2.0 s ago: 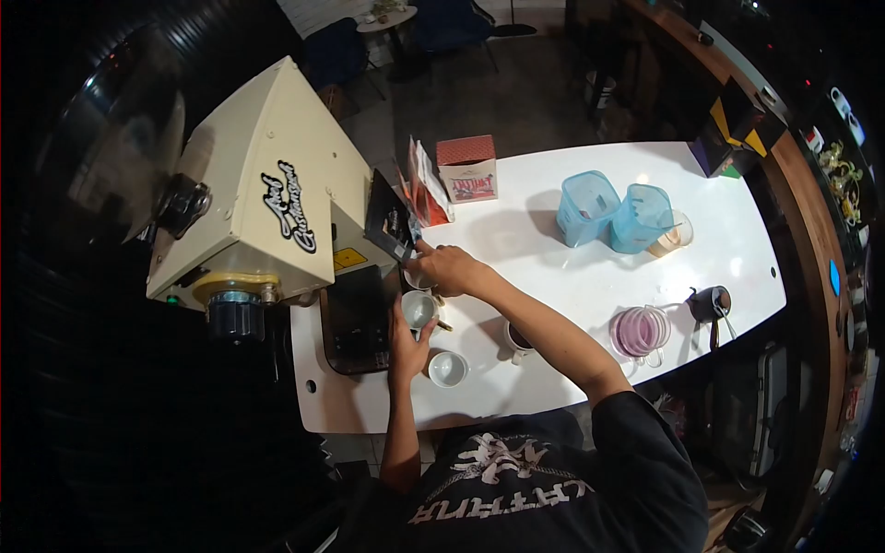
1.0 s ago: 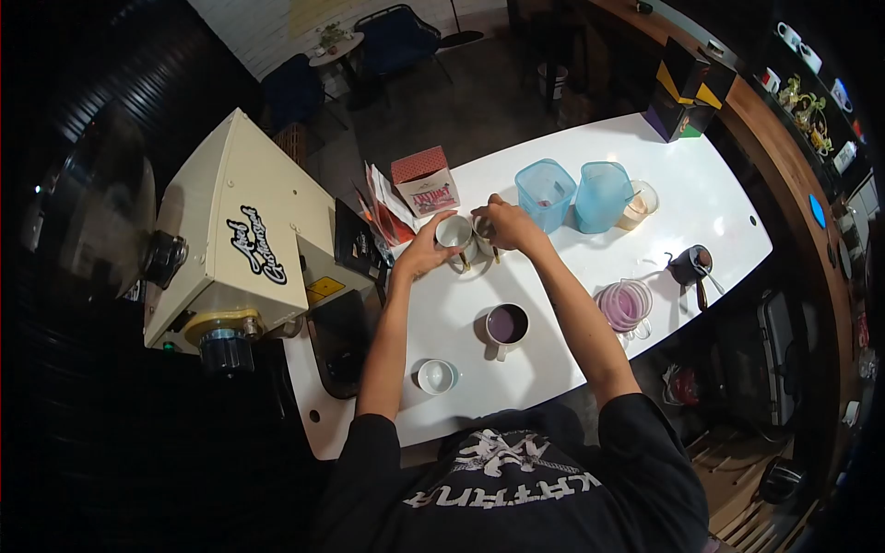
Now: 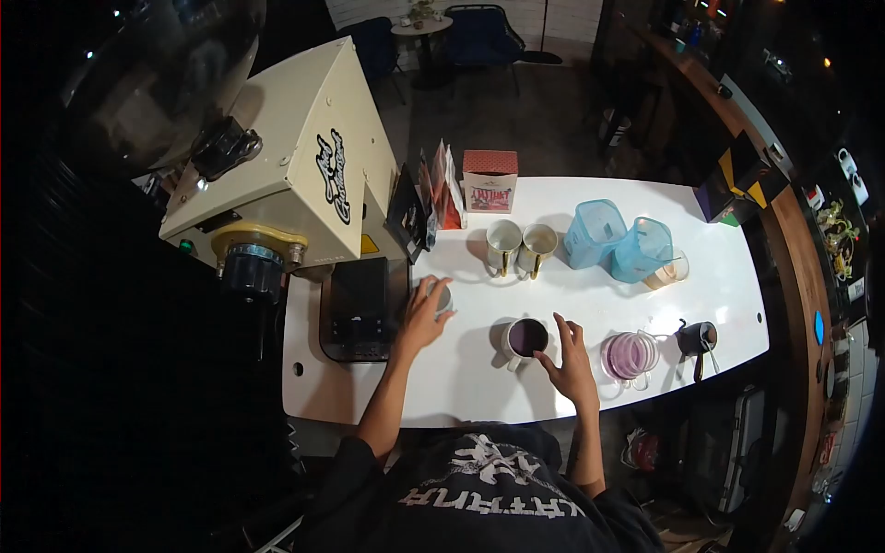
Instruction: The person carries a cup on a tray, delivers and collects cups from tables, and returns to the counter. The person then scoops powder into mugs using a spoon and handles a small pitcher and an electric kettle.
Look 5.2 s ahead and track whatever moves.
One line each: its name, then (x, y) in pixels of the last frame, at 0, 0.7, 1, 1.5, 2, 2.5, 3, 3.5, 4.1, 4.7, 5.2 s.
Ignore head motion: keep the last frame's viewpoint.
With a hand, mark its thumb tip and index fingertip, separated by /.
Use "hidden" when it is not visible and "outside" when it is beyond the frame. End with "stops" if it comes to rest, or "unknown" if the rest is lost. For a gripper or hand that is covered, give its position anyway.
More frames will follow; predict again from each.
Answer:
round dark brown serving tray: hidden hidden hidden outside outside outside outside (562, 536) (475, 477) (457, 459) (441, 463)
left hand: (450, 312)/(449, 281) (462, 309)/(455, 282) (517, 349)/(521, 329) (585, 445)/(584, 445) outside outside outside (532, 513)/(529, 513) (396, 461)/(418, 454) (382, 470)/(403, 457) (369, 481)/(392, 467)
right hand: (537, 355)/(558, 314) (559, 375)/(577, 339) (564, 373)/(585, 338) (590, 495)/(589, 491) outside outside outside outside (554, 472)/(555, 475) (530, 408)/(554, 382) (499, 363)/(551, 324)

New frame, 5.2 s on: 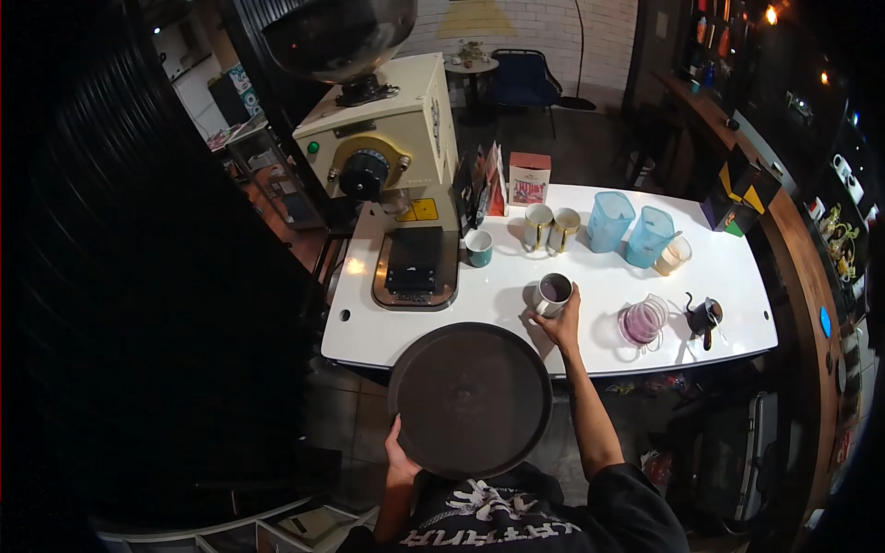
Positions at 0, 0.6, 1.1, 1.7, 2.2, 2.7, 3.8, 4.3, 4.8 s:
wide white coffee mug: (553, 293) (547, 295) (495, 370) (491, 408) (393, 411) (279, 404) (255, 252) (301, 205) (353, 150)
round dark brown serving tray: (470, 400) (470, 400) (480, 396) (497, 410) (402, 419) (276, 407) (250, 249) (297, 203) (350, 148)
left hand: (396, 416)/(419, 408) (392, 418)/(420, 408) (400, 418)/(426, 406) (413, 438)/(436, 419) (336, 451)/(358, 434) (245, 436)/(254, 422) (228, 250)/(239, 249) (276, 194)/(285, 197) (335, 135)/(345, 141)
right hand: (530, 315)/(575, 282) (527, 315)/(565, 281) (489, 403)/(510, 343) (492, 460)/(508, 380) (469, 383)/(473, 370) (315, 374)/(323, 368) (277, 252)/(282, 261) (324, 215)/(332, 221) (373, 165)/(377, 171)

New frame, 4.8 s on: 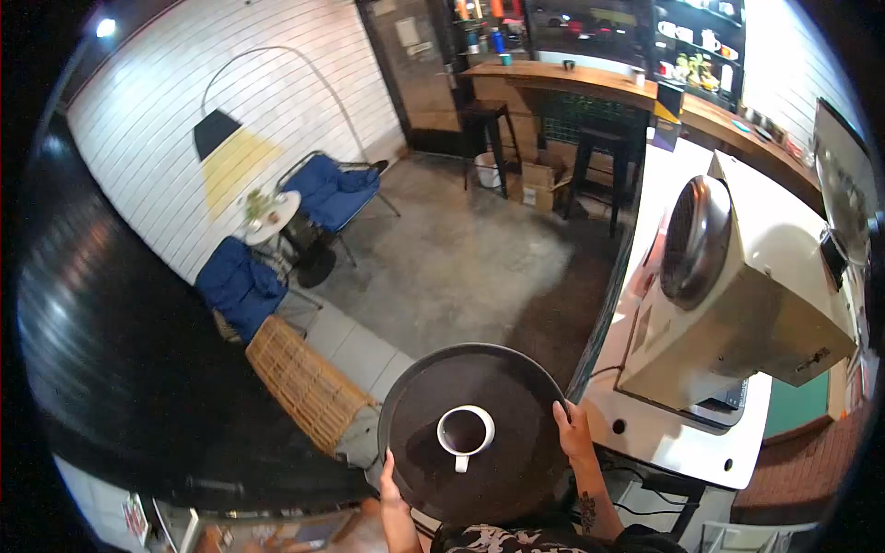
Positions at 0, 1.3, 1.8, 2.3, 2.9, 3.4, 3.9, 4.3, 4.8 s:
wide white coffee mug: (466, 431) (448, 161) (467, 124) (472, 94) (475, 73) (477, 73) stops
round dark brown serving tray: (474, 434) (447, 161) (465, 123) (471, 94) (477, 74) stops
teal cup with white interior: (506, 59) (506, 59) (506, 59) (506, 59) (506, 59) (506, 59) (506, 60) (523, 60) (525, 56)
left hand: (389, 449)/(403, 439) (403, 159)/(414, 166) (430, 124)/(438, 130) (440, 92)/(446, 96) (451, 77)/(453, 78) (452, 75)/(454, 75) stops
right hand: (554, 404)/(551, 405) (493, 153)/(494, 164) (500, 114)/(500, 123) (501, 91)/(502, 97) (502, 70)/(505, 72) (503, 66)/(508, 65) (501, 62)/(508, 59) (519, 63)/(525, 61) (521, 56)/(529, 45)

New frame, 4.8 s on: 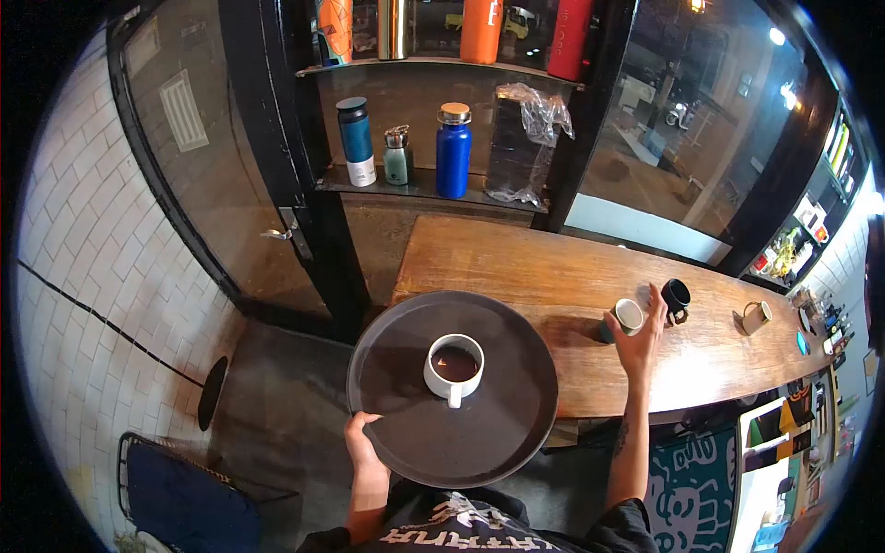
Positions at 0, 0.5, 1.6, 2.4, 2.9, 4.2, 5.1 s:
wide white coffee mug: (454, 365) (453, 369) (544, 284) stops
round dark brown serving tray: (452, 388) (453, 389) (453, 387) (456, 390) (485, 418) (387, 525) (417, 506)
teal cup with white interior: (624, 319) (624, 319) (624, 319) (623, 320) (623, 344) (413, 517) (420, 414)
left hand: (373, 416)/(377, 411) (365, 413)/(374, 413) (368, 412)/(374, 406) (372, 414)/(380, 404) (406, 456)/(422, 440) outside/(355, 548) (387, 529)/(405, 538)
right hand: (611, 315)/(653, 283) (454, 408)/(444, 319) (528, 296)/(563, 255) (604, 330)/(638, 310) (606, 352)/(623, 333) (397, 532)/(410, 506) (411, 421)/(426, 406)

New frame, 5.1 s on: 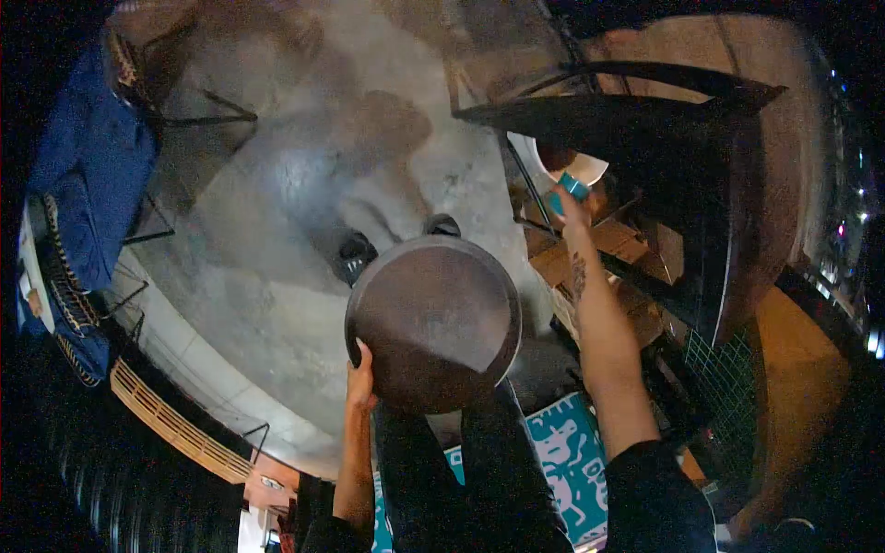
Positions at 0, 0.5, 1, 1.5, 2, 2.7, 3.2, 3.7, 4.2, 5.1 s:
round dark brown serving tray: (433, 324) (441, 303) (435, 292) (480, 443) outside outside outside outside outside outside
teal cup with white interior: (568, 192) (591, 177) (565, 220) (546, 515) outside outside outside outside outside outside
left hand: (359, 339)/(364, 346) (371, 318)/(375, 331) (362, 280)/(367, 290) (393, 442)/(352, 379) outside/(509, 545) outside outside outside outside outside
right hand: (552, 188)/(581, 188) (579, 189)/(608, 171) (537, 220)/(564, 203) (509, 510)/(565, 488) outside outside outside outside outside outside

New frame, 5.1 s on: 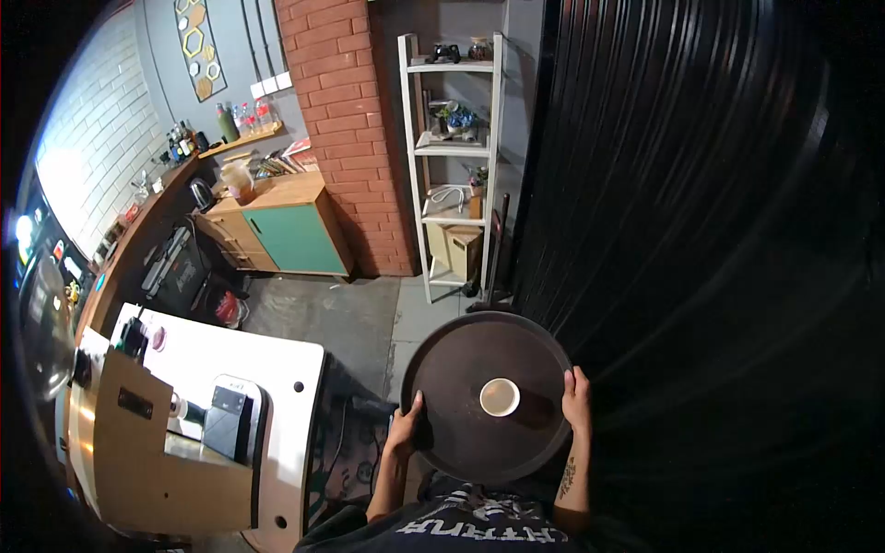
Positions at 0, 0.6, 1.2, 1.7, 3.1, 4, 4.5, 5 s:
round dark brown serving tray: (488, 397) (411, 239) (299, 199) (252, 165) (267, 173) (262, 178) hidden hidden
teal cup with white interior: (499, 398) (440, 269) (330, 230) (274, 203) (290, 185) (243, 195) (194, 259) (177, 328)
left hand: (420, 391)/(422, 410) (378, 285)/(386, 298) (292, 262)/(302, 271) (248, 227)/(255, 239) (267, 206)/(271, 220) (228, 232)/(230, 240) (189, 264)/(188, 273) (176, 309)/(170, 332)
right hand: (563, 375)/(567, 370) (482, 239)/(485, 246) (351, 198)/(358, 205) (287, 180)/(289, 185) (287, 191)/(294, 181) (244, 200)/(240, 196) (200, 259)/(193, 264) (188, 324)/(178, 340)

